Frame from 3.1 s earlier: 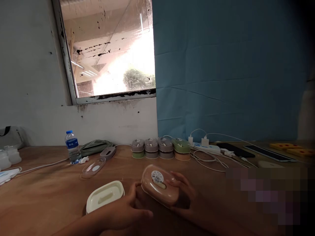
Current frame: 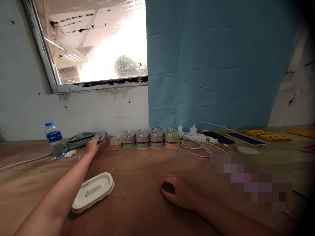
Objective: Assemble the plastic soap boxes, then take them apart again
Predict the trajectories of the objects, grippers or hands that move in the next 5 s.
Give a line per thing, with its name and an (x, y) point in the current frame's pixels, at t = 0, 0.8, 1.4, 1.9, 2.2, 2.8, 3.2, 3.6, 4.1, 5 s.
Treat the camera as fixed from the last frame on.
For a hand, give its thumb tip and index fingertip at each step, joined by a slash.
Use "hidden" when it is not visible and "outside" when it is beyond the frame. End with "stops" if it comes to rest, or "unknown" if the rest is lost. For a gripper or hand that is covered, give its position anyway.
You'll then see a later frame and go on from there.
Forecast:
cream soap box base: (93, 192) (93, 192) (93, 196) (139, 197) (138, 193) (147, 203) (147, 204) stops
gray slotted soap box insert: (100, 138) (155, 191) (156, 191) (157, 180) (155, 181) (153, 185) (152, 187) stops
left hand: (102, 144)/(101, 141) (135, 205)/(145, 190) (89, 212)/(105, 171) (142, 210)/(138, 169) (139, 204)/(134, 162) (135, 205)/(135, 166) (134, 206)/(136, 167) (134, 208)/(138, 169) (135, 211)/(140, 173) (137, 207)/(143, 186)
right hand: (166, 190)/(161, 192) (167, 209)/(153, 174) (174, 212)/(157, 174) (171, 197)/(161, 166) (169, 199)/(160, 168) (168, 203)/(159, 170) (168, 207)/(156, 174) (168, 208)/(155, 176) (169, 212)/(156, 175) (169, 212)/(156, 174)

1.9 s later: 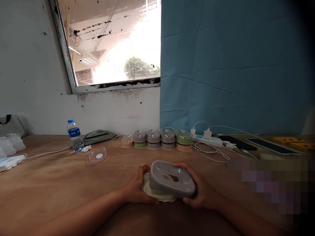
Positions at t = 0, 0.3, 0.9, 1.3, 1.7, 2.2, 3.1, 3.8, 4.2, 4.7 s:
cream soap box base: (156, 192) (154, 189) (164, 198) (165, 200) (165, 201) (166, 201) (166, 201) (166, 187) stops
gray slotted soap box insert: (172, 179) (170, 180) (168, 183) (167, 186) stops
clear soap box lid with sticker: (97, 155) (97, 155) (97, 155) (97, 155) (97, 155) (97, 155) (97, 155) (97, 155) (97, 155) (129, 156)
left hand: (156, 207)/(151, 167) (153, 200)/(147, 160) (150, 201)/(148, 165) (148, 202)/(149, 165) (148, 203)/(151, 168) (149, 206)/(154, 171) (152, 202)/(156, 184) (121, 156)/(122, 152) (106, 158)/(105, 157) (123, 147)/(122, 149)
right hand: (186, 198)/(175, 166) (184, 200)/(174, 168) (182, 203)/(172, 170) (183, 207)/(169, 174) (183, 208)/(169, 175) (183, 211)/(169, 175) stops

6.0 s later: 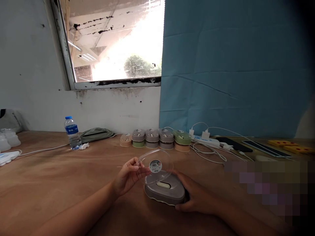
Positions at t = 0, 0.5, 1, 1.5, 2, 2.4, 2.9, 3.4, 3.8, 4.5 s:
cream soap box base: (163, 186) (164, 186) (164, 185) (163, 185) (163, 186) (161, 180) (162, 179) hidden hidden hidden
gray slotted soap box insert: (164, 187) (165, 188) (161, 183) (163, 187) (164, 186) (165, 182) (163, 180) (160, 184) (161, 187) (162, 188)
clear soap box lid with sticker: (157, 166) (157, 162) (179, 189) (179, 175) (168, 179) (167, 180) (167, 179) (171, 185) (171, 188) (169, 189)
left hand: (140, 167)/(139, 165) (150, 188)/(143, 182) (161, 205)/(163, 212) (153, 191)/(153, 167) (153, 204)/(150, 163) (154, 201)/(148, 163) (153, 199)/(147, 166) (155, 207)/(154, 177) (157, 212)/(156, 182) (159, 211)/(161, 185)
right hand: (180, 209)/(169, 171) (173, 196)/(170, 168) (174, 215)/(174, 171) (177, 192)/(183, 160) (174, 197)/(171, 165) (174, 200)/(169, 167) (175, 200)/(170, 167) (177, 199)/(172, 170) (176, 198)/(174, 171) (175, 196)/(172, 170)

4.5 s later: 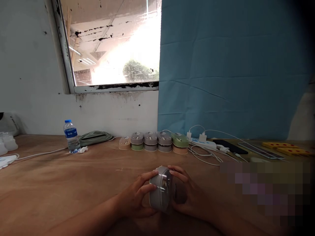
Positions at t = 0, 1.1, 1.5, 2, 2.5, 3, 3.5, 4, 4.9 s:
gray slotted soap box insert: (160, 190) (136, 163) (131, 161) (120, 137) (125, 138) stops
clear soap box lid with sticker: (165, 189) (136, 160) (131, 158) (120, 135) (125, 136) stops
left hand: (157, 213)/(158, 187) (135, 174)/(128, 156) (127, 168)/(125, 151) (124, 141)/(111, 137) (129, 141)/(117, 136) (129, 144)/(118, 136) (129, 144)/(118, 136) (128, 143)/(118, 136) (153, 191)/(152, 191)
right hand: (173, 199)/(170, 173) (171, 196)/(167, 169) (171, 196)/(167, 172) (171, 200)/(165, 178) (171, 200)/(165, 183) (171, 200)/(164, 184) (171, 200)/(164, 184) (171, 199)/(164, 183) (157, 182)/(160, 186)

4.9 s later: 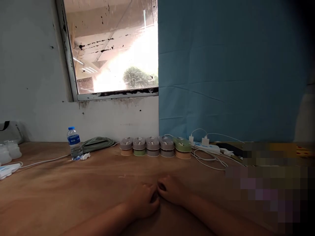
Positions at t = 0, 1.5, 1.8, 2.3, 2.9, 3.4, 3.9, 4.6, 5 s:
gray slotted soap box insert: (127, 144) (127, 144) (127, 144) (127, 143) (111, 143) (155, 174) (158, 185) stops
clear soap box lid with sticker: (127, 142) (127, 142) (127, 142) (127, 142) (111, 141) (155, 169) (157, 179) (161, 165) (169, 157)
left hand: (157, 198)/(156, 199) (150, 193)/(150, 193) (143, 170)/(143, 164) (129, 146)/(121, 140) (115, 147)/(106, 145) (144, 182)/(143, 164) (143, 198)/(146, 173) (146, 201)/(148, 169) (149, 202)/(154, 188)
right hand: (161, 189)/(164, 193) (162, 188)/(165, 193) (162, 189)/(164, 194) (165, 192)/(167, 195) (165, 191)/(168, 195) (172, 166)/(170, 157) (168, 196)/(160, 167) (171, 168)/(165, 163) (177, 157)/(170, 162)

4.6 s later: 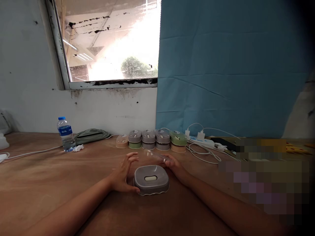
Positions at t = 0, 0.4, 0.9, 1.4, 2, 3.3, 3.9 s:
cream soap box base: (151, 179) (151, 178) (146, 172) (146, 167) (146, 168) (142, 172) (141, 172)
gray slotted soap box insert: (151, 180) (152, 179) (145, 167) (144, 162) (145, 163) (120, 146) (105, 148)
clear soap box lid with sticker: (156, 158) (164, 151) (167, 150) (169, 152) (168, 151) (162, 154) (161, 156)
left hand: (138, 194)/(142, 162) (141, 194)/(148, 181) (135, 165)/(136, 169) (138, 168)/(138, 166) (140, 167)/(140, 168) (121, 156)/(120, 152) (107, 153)/(99, 149)
right hand: (166, 161)/(160, 156) (172, 151)/(165, 155) (176, 149)/(165, 154) (183, 151)/(164, 158) (180, 151)/(165, 157) (175, 151)/(161, 161) (172, 152)/(160, 164)

